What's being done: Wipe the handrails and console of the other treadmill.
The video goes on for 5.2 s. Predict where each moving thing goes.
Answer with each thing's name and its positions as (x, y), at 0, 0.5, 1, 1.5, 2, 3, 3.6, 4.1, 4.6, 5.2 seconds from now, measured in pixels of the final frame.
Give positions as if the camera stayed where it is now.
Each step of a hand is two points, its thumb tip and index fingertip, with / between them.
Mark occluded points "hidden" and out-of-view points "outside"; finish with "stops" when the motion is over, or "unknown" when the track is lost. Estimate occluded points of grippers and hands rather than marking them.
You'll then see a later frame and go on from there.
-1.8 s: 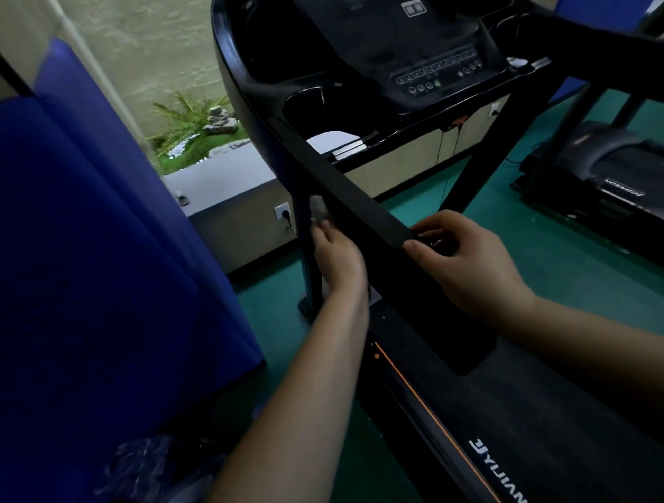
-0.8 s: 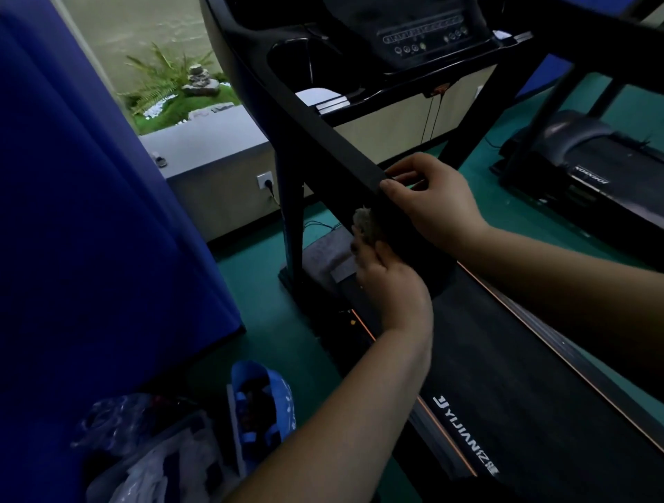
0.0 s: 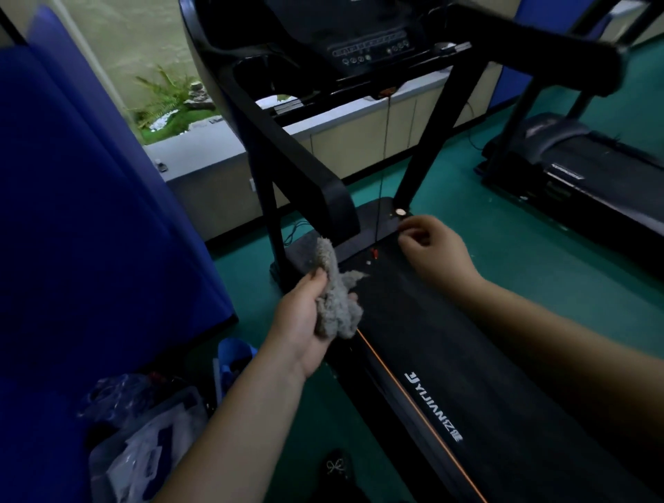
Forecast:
gray cleaning cloth: (336, 296) (427, 403) outside hidden hidden outside outside outside outside outside
left hand: (326, 271)/(340, 262) (430, 416)/(433, 387) outside unknown
right hand: (400, 234)/(396, 225) (562, 496)/(567, 477) outside unknown

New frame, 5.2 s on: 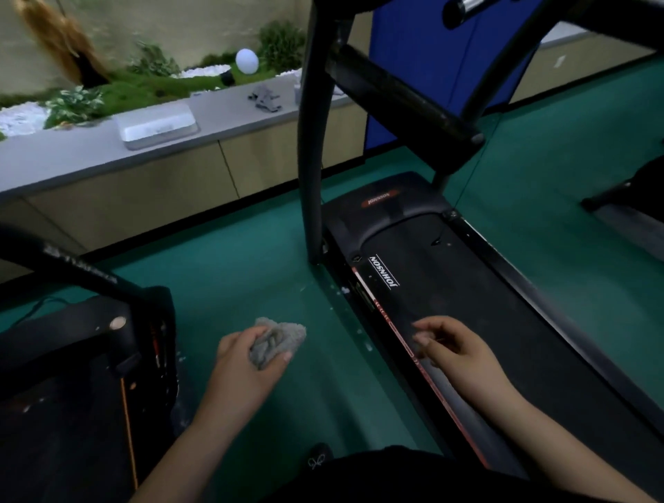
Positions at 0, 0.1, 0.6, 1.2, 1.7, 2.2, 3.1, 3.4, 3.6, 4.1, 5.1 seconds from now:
gray cleaning cloth: (277, 341) (286, 307) (333, 204) (443, 105) (448, 108) (423, 93) (358, 58) (350, 96) (352, 62) (402, 112) (462, 186)
left hand: (285, 353)/(269, 328) (294, 317)/(279, 292) (338, 209)/(328, 194) (438, 97)/(435, 102) (445, 109)/(452, 105) (429, 95)/(439, 99) (360, 68)/(360, 54) (353, 95)/(351, 95) (354, 72)/(347, 67) (417, 119)/(397, 105) (478, 194)/(473, 186)
right hand: (418, 340)/(413, 328) (419, 310)/(416, 300) (488, 137)/(473, 143) (487, 129)/(465, 140) (477, 123)/(467, 157) (479, 118)/(466, 154) (474, 104)/(467, 151) (480, 118)/(468, 155) (473, 109)/(472, 156) (478, 127)/(478, 149) (491, 182)/(452, 198)

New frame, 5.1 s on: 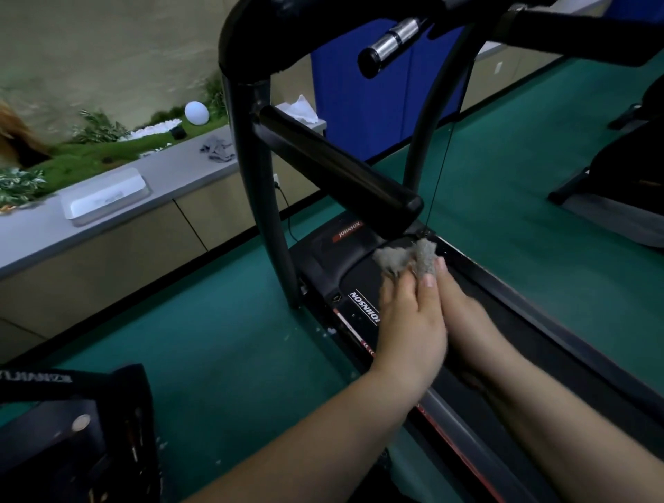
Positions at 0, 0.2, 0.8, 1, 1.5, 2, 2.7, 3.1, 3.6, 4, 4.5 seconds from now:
gray cleaning cloth: (408, 259) (451, 297) (369, 171) (353, 162) (343, 163) (272, 121) (367, 205) (442, 215) (380, 23) (374, 49) (345, 72)
left hand: (426, 270)/(422, 254) (399, 258)/(401, 245) (370, 174)/(344, 169) (381, 175)/(346, 162) (395, 168)/(348, 152) (393, 172)/(347, 153) (396, 170)/(348, 151) (381, 175)/(343, 157) (387, 167)/(340, 156) (404, 161)/(343, 153) (396, 159)/(350, 146)
right hand: (438, 255)/(400, 273) (479, 254)/(435, 262) (372, 154)/(360, 180) (361, 154)/(344, 176) (351, 150)/(331, 164) (273, 100)/(266, 126) (361, 178)/(337, 204) (421, 170)/(403, 202) (384, 24)/(389, 34) (378, 51)/(375, 33) (353, 78)/(352, 62)

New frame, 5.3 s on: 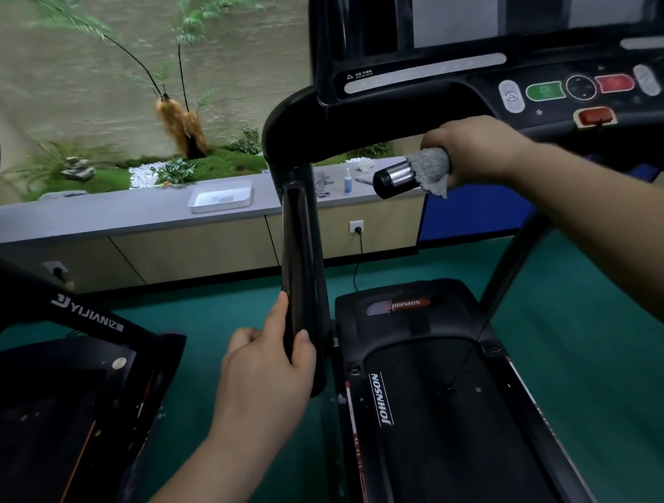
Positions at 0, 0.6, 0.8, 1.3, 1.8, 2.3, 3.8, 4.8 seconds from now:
gray cleaning cloth: (430, 170) (405, 177) (347, 210) (424, 231) (359, 206) (374, 220) (323, 64) (291, 99)
left hand: (303, 323)/(282, 275) (305, 317)/(283, 274) (305, 323)/(286, 273) (304, 325)/(288, 274) (306, 321)/(292, 274) (294, 331)/(281, 282) (314, 252)/(280, 219) (312, 253)/(277, 220)
right hand: (441, 188)/(428, 156) (408, 209)/(413, 168) (356, 213)/(349, 192) (464, 195)/(409, 214) (364, 207)/(411, 185) (374, 252)/(398, 185) (337, 101)/(320, 104) (324, 107)/(292, 115)

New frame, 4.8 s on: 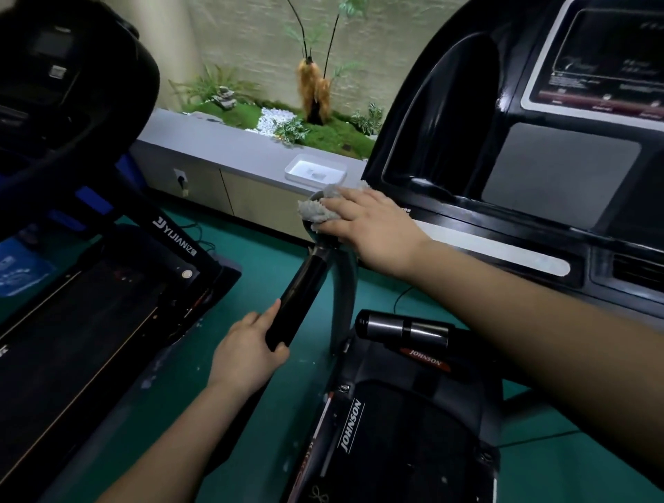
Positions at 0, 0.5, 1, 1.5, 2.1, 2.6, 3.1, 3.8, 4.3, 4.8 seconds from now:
gray cleaning cloth: (320, 207) (471, 205) (490, 214) (621, 250) (635, 249) (386, 187) (418, 99) outside (515, 147) (499, 43)
left hand: (284, 339)/(274, 293) (283, 343)/(274, 296) (501, 223)/(480, 188) (616, 282)/(618, 249) (640, 305)/(648, 261) (390, 199)/(378, 170) (416, 97)/(402, 73) outside (513, 162)/(488, 108) (471, 63)/outside
right hand: (346, 227)/(317, 220) (473, 244)/(458, 214) (534, 244)/(532, 190) outside outside (660, 295)/outside (612, 261)/(616, 249) (614, 267)/(615, 252) stops

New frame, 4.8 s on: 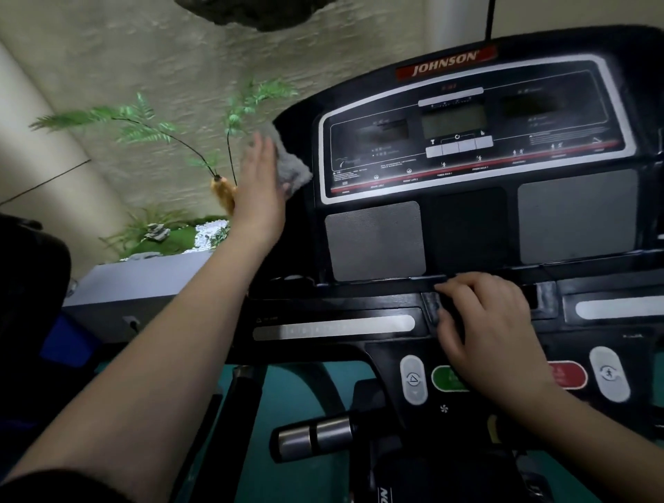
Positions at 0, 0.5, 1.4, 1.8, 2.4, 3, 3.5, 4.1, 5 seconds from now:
gray cleaning cloth: (287, 166) (288, 264) (308, 272) (297, 266) (303, 272) (349, 278) (386, 283) (323, 292) (483, 271)
left hand: (276, 185)/(262, 139) (268, 279)/(295, 244) (308, 267)/(297, 273) (302, 281)/(311, 267) (300, 265)/(298, 262) (349, 274)/(346, 273) (340, 258)/(349, 253) (302, 309)/(298, 295) (365, 308)/(351, 289)
right hand: (448, 309)/(446, 289) (448, 310)/(445, 288) (447, 311)/(445, 289) (446, 309)/(446, 288) (447, 309)/(446, 289) (447, 310)/(445, 290) (446, 313)/(442, 287) (309, 300)/(319, 270) (459, 275)/(474, 262)

